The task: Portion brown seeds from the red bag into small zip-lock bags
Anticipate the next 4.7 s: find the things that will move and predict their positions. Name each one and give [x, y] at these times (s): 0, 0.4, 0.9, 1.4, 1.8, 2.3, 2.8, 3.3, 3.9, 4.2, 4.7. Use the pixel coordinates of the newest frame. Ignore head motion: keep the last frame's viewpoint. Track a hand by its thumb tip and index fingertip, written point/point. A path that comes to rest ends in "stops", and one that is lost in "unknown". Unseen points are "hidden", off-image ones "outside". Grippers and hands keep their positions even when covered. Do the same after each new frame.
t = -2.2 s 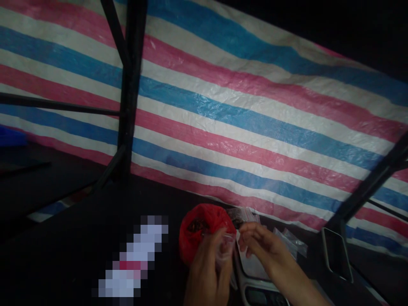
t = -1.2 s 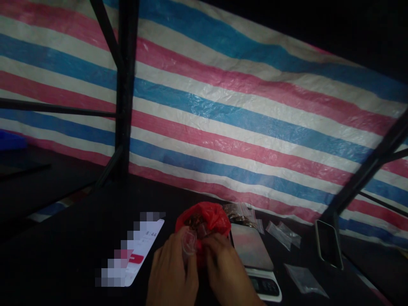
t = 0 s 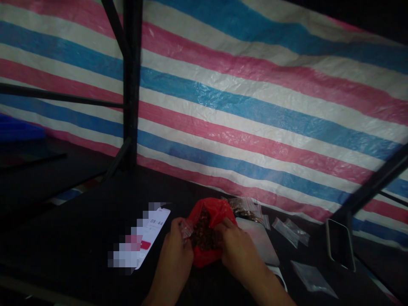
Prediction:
small clear zip-lock bag: [186, 230] [180, 226] [182, 225] [185, 225] [185, 225] [193, 230] [197, 232] [188, 225] [189, 225] [187, 222] [186, 222]
left hand: [186, 236]/[188, 222] [187, 227]/[188, 215] [193, 225]/[193, 214] [194, 228]/[195, 215] [192, 224]/[192, 212] [189, 228]/[198, 217] [199, 231]/[203, 220] [197, 220]/[192, 219] [199, 220]/[195, 219] [200, 216]/[194, 215] [201, 215]/[194, 214]
right hand: [224, 245]/[209, 231] [215, 242]/[205, 229] [218, 239]/[207, 226] [214, 237]/[204, 226] [210, 235]/[202, 224] [203, 233]/[195, 219] [211, 232]/[186, 221] [225, 231]/[208, 224] [223, 233]/[209, 223] [214, 234]/[203, 222] [209, 235]/[200, 220]

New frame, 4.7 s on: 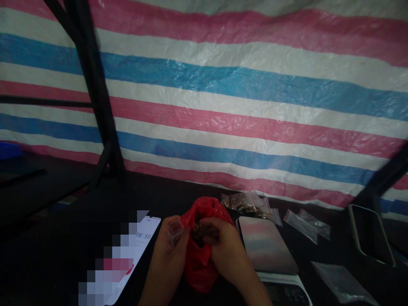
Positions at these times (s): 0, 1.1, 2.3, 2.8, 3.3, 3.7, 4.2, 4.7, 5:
small clear zip-lock bag: [174, 234] [181, 240] [177, 234] [175, 232] [176, 234] [184, 238] [186, 237] [181, 234] [178, 236]
small clear scoop cup: [205, 231] hidden hidden hidden [206, 225] [198, 230] [201, 222] [205, 214] [213, 232]
left hand: [191, 223]/[185, 222] [190, 230]/[193, 226] [191, 234]/[188, 232] [190, 233]/[183, 229] [191, 225]/[188, 222] [192, 227]/[193, 224] [197, 233]/[197, 222] [194, 226]/[192, 224] [190, 231]/[184, 227]
right hand: [207, 244]/[194, 226] [199, 243]/[168, 231] [218, 241]/[202, 229] [212, 249]/[192, 232] [210, 239]/[199, 221] [204, 241]/[186, 222] [202, 237]/[176, 225] [215, 221]/[199, 209] [226, 240]/[208, 231]

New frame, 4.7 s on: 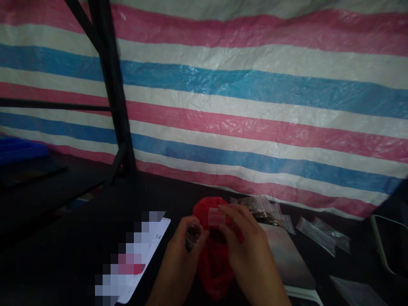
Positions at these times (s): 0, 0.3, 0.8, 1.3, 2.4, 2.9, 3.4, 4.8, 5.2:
red plastic bag of seeds: [214, 245] [215, 247] [213, 246] [212, 247] [221, 239] [219, 239] [222, 238] [228, 241] [228, 241]
small clear zip-lock bag: [193, 236] [189, 238] [187, 236] [181, 237] hidden hidden [176, 235] [198, 242] [195, 240]
small clear scoop cup: [216, 217] [223, 236] [214, 235] hidden hidden [215, 247] hidden [211, 235] [222, 227]
left hand: [205, 228]/[203, 226] [201, 233]/[195, 229] [196, 239]/[195, 230] [195, 232]/[184, 231] unknown
right hand: [227, 225]/[211, 212] [237, 245]/[218, 235] [227, 252]/[210, 234] [232, 260]/[217, 241] [221, 276]/[203, 254] [230, 267]/[212, 247] [221, 262]/[208, 240] [222, 246]/[199, 227] [228, 239]/[219, 220]

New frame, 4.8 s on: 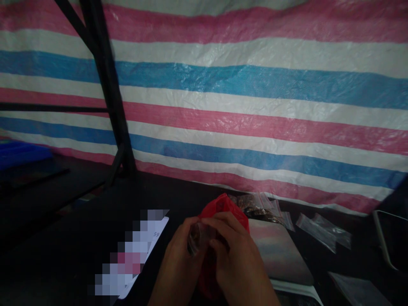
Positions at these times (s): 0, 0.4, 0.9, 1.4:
small clear zip-lock bag: [194, 240] [191, 238] [194, 234] [264, 244]
small clear scoop cup: [206, 232] [219, 225] [222, 232] [226, 243]
left hand: [206, 231]/[206, 227] [205, 230]/[199, 226] [200, 237]/[194, 215] [211, 246]/[200, 208]
right hand: [217, 243]/[195, 225] [224, 236]/[216, 218] [207, 235]/[200, 232] [275, 224]/[268, 231]

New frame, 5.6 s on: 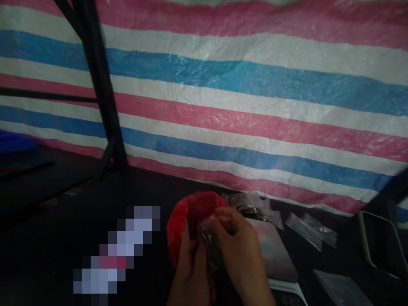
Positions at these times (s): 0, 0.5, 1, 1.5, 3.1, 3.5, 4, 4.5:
small clear zip-lock bag: [211, 243] [200, 239] [211, 226] [259, 244] [251, 232] [224, 242] [204, 246] [210, 242]
left hand: [198, 237]/[190, 231] [194, 244]/[194, 235] [203, 238]/[198, 217] [202, 238]/[197, 215] [229, 252]/[229, 237] [213, 232]/[212, 225] [198, 242]/[196, 234] [199, 240]/[199, 226]
right hand: [213, 217]/[212, 211] [206, 222]/[200, 215] [220, 217]/[219, 211] [271, 225]/[266, 226] [259, 215]/[259, 205] [225, 219]/[225, 207] [208, 221]/[202, 218] [212, 221]/[212, 214]

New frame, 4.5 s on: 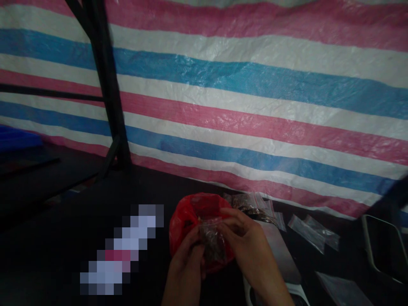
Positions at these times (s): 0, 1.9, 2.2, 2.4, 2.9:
small clear zip-lock bag: [214, 241] [257, 246] [256, 249] [238, 248] [232, 245]
right hand: [216, 220]/[215, 213] [282, 233]/[275, 232] [275, 229]/[273, 234] [259, 232]/[257, 228] [248, 225]/[252, 221]

